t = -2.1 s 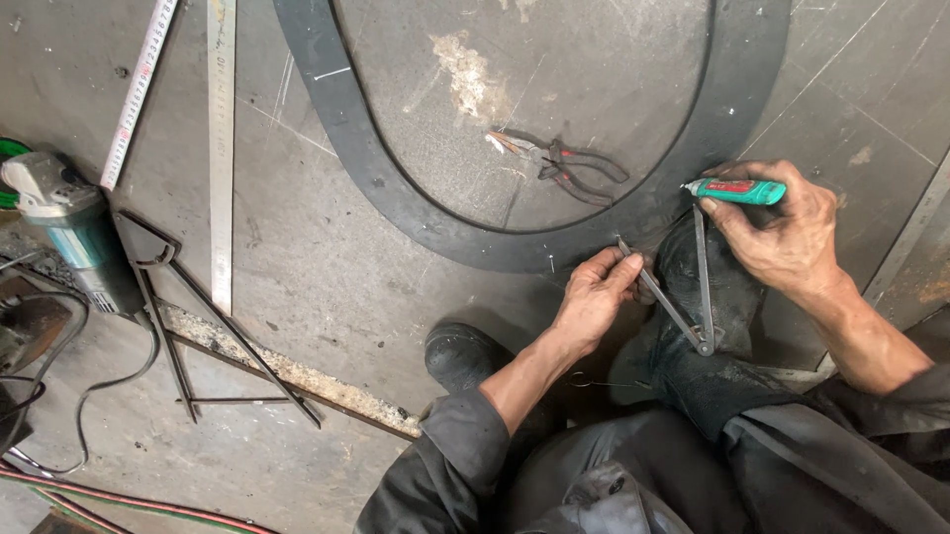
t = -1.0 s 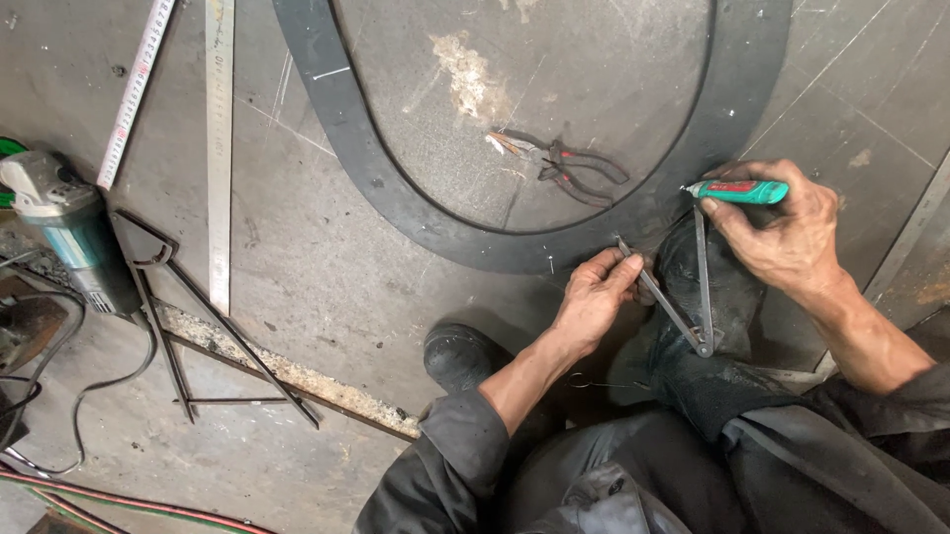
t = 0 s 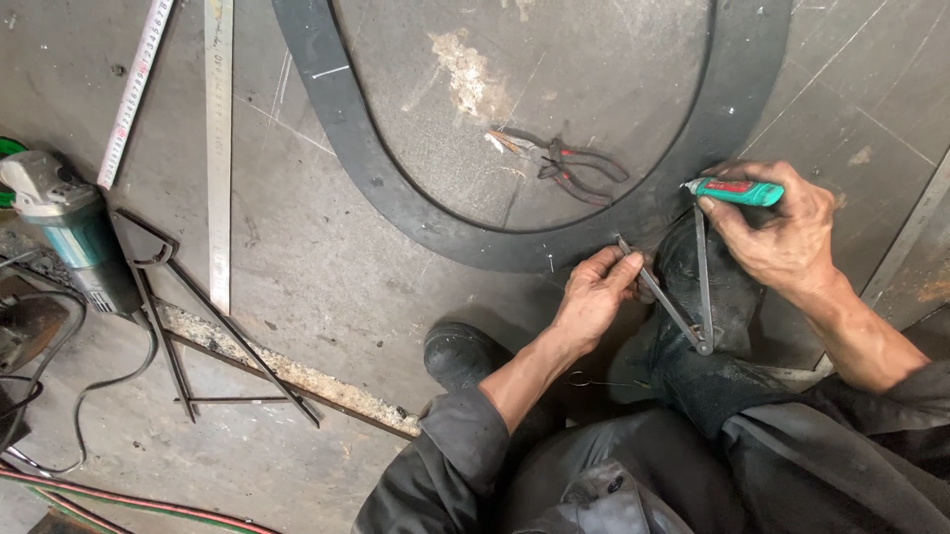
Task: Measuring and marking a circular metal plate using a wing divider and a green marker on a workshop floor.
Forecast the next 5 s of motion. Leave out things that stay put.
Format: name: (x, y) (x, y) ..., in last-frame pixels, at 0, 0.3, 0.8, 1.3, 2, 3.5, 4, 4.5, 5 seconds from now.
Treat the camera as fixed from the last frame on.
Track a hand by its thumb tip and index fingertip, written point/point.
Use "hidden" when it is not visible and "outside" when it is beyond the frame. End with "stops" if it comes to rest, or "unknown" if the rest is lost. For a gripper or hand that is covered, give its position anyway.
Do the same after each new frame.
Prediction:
green marker pen: (736, 191) (739, 189) (829, 148) (878, 124) (778, 187) (743, 196) (737, 197) (740, 197) (848, 145)
metal wing divider: (687, 300) (688, 299) (698, 302) (788, 256) (730, 295) (698, 307) (698, 306) (701, 307) (725, 312)
left hand: (638, 258)/(650, 265) (638, 257)/(649, 266) (647, 255)/(660, 261) (721, 213)/(736, 221) (673, 244)/(692, 252) (664, 250)/(681, 263) (663, 251)/(679, 265) (665, 251)/(681, 265) (683, 254)/(702, 266)
right hand: (706, 196)/(733, 181) (707, 195)/(735, 180) (795, 169)/(820, 165) (794, 243)/(822, 191) (780, 192)/(798, 172) (722, 203)/(747, 189) (716, 205)/(739, 191) (719, 203)/(750, 193) (819, 175)/(843, 161)

